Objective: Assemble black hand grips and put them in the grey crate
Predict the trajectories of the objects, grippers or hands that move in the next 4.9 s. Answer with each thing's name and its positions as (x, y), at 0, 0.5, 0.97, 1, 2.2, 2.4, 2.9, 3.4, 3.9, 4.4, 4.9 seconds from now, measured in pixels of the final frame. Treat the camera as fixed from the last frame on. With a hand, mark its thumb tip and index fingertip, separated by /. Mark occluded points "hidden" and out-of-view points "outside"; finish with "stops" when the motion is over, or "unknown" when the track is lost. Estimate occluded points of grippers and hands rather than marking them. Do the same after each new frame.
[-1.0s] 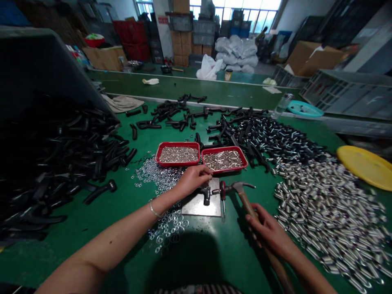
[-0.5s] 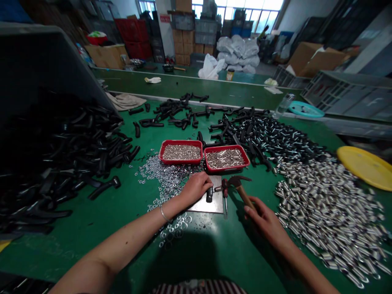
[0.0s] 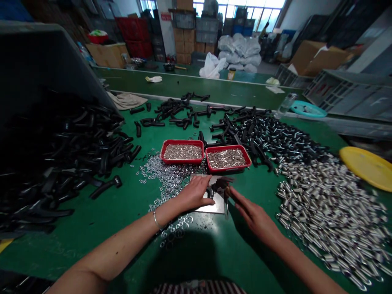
wooden-handled claw hammer: (242, 212) (258, 204) stops
black grip handle with spring: (206, 192) (203, 187) (214, 183) (215, 181) (199, 213) (201, 212) (207, 214) (204, 202) stops
black hooked grip lever: (202, 136) (202, 136) (204, 136) (205, 136) (216, 213) (214, 213) (216, 211) (202, 189) stops
left hand: (213, 202)/(213, 176) (193, 146)/(197, 140) (202, 139)/(206, 140) (203, 139)/(206, 140) (211, 186)/(210, 193) (208, 187)/(207, 191) (211, 201)/(210, 198) (218, 160)/(216, 161) (218, 154)/(218, 154) (200, 180)/(200, 181) (207, 187)/(204, 189)
right hand: (239, 205)/(233, 187) (222, 193)/(218, 185) (229, 184)/(229, 183) (230, 184)/(230, 182) (216, 192)/(217, 197) (216, 192)/(217, 199) (213, 202)/(208, 206) (227, 159)/(229, 160) (224, 156)/(219, 156) (226, 181)/(225, 183) (221, 183)/(220, 185)

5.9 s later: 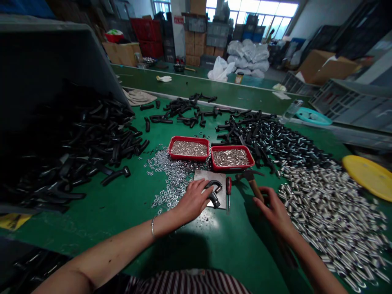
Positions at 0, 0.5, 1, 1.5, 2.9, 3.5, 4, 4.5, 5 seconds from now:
red-handled screwdriver: (229, 192) (229, 192) (229, 192) (232, 184) (219, 162) (215, 169) (237, 186) hidden hidden
black hooked grip lever: (207, 186) (207, 185) (215, 195) stops
left hand: (209, 200)/(215, 188) (208, 199)/(209, 174) (207, 187)/(204, 168) (210, 194)/(208, 182) (208, 194)/(206, 183) (209, 194)/(206, 183) (207, 190)/(206, 178) (178, 146)/(181, 148) (179, 146)/(180, 147)
right hand: (254, 198)/(254, 191) (244, 206)/(238, 186) (257, 194)/(256, 183) (230, 181)/(234, 181) (227, 161)/(223, 166) (215, 173)/(215, 176) (236, 182)/(240, 186) (199, 151)/(200, 153) (199, 147)/(199, 149)

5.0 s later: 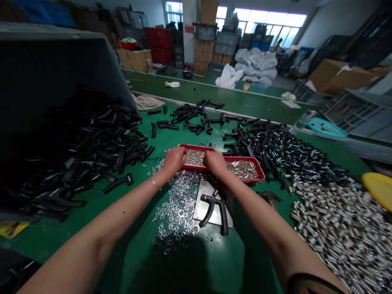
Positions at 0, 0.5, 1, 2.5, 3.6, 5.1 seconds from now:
left hand: (185, 155)/(186, 156) (183, 180)/(183, 179) (206, 198)/(206, 199) (213, 204)/(219, 201) (209, 226)/(212, 222) (222, 201)/(218, 200)
right hand: (206, 157)/(206, 158) (232, 196)/(232, 198) (221, 202)/(220, 204) (238, 236)/(232, 230) (241, 241)/(235, 235) (238, 239)/(233, 234)

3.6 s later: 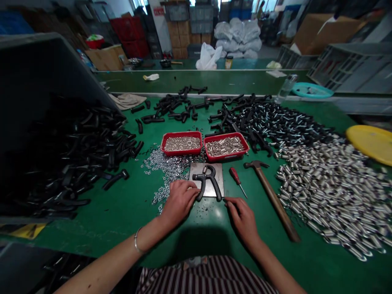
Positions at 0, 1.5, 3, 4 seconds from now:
wooden-handled claw hammer: (274, 198) (274, 198) (233, 190) (242, 203)
left hand: (199, 196)/(202, 193) (210, 176)/(208, 175) (181, 143)/(182, 143) (206, 165)/(206, 167)
right hand: (230, 204)/(225, 201) (229, 204)/(224, 201) (220, 185)/(223, 192) (235, 187)/(231, 193)

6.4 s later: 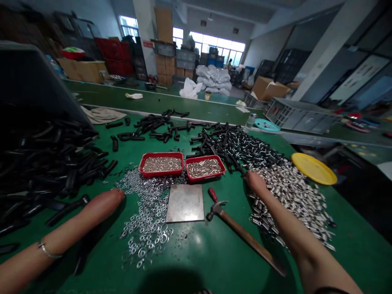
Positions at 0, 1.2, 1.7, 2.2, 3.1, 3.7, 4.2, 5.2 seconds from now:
black grip handle with socket: (69, 209) (69, 209) (69, 209) (87, 192) (181, 197) (175, 211) (134, 199) (182, 198)
silver coil spring: (249, 176) (198, 204) (189, 199) (199, 196) (194, 197) (182, 196) (132, 188) (179, 185)
right hand: (247, 176)/(246, 174) (198, 198)/(201, 203) (188, 193)/(190, 195) (197, 193)/(199, 192) (198, 192)/(199, 192) (179, 187)/(179, 192) (168, 183)/(168, 185) (190, 197)/(188, 192)

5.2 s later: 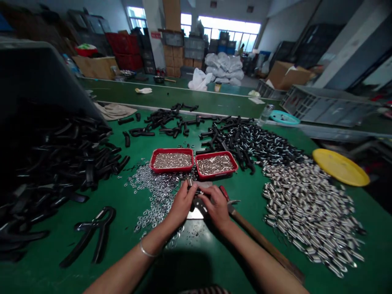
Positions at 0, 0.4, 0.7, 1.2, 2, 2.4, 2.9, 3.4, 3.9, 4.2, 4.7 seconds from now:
wooden-handled claw hammer: (260, 240) (260, 240) (260, 240) (260, 240) (260, 240) (260, 240) (260, 240) (260, 240) (258, 236) (257, 231) (248, 236)
black grip handle with socket: (193, 198) (192, 198) (195, 200) (199, 205) (193, 200) (193, 201) (196, 201) (196, 202) (195, 194) stops
silver coil spring: (189, 184) (187, 183) (191, 185) (193, 185) (193, 189) (192, 190) (192, 190) (202, 192) (206, 188) stops
adjusting screw with black knob: hidden (258, 171) (259, 163) (207, 194) (205, 199) (200, 201) (204, 202) (203, 209) (200, 202) stops
left hand: (198, 185)/(197, 187) (196, 182)/(197, 186) (198, 185)/(199, 189) (200, 184)/(202, 187) (200, 191)/(200, 193) (197, 191)/(198, 192) (197, 193)/(199, 195) (205, 196)/(205, 197) (207, 167)/(209, 170) (210, 164)/(211, 166) (200, 183)/(197, 187)
right hand: (201, 198)/(199, 192) (256, 174)/(251, 172) (265, 164)/(263, 163) (210, 198)/(210, 191) (205, 200)/(205, 213) (203, 199)/(201, 211) (203, 206)/(204, 204) (204, 208)/(204, 209) (247, 229)/(244, 221) (244, 211)/(248, 215) (240, 211)/(240, 219)

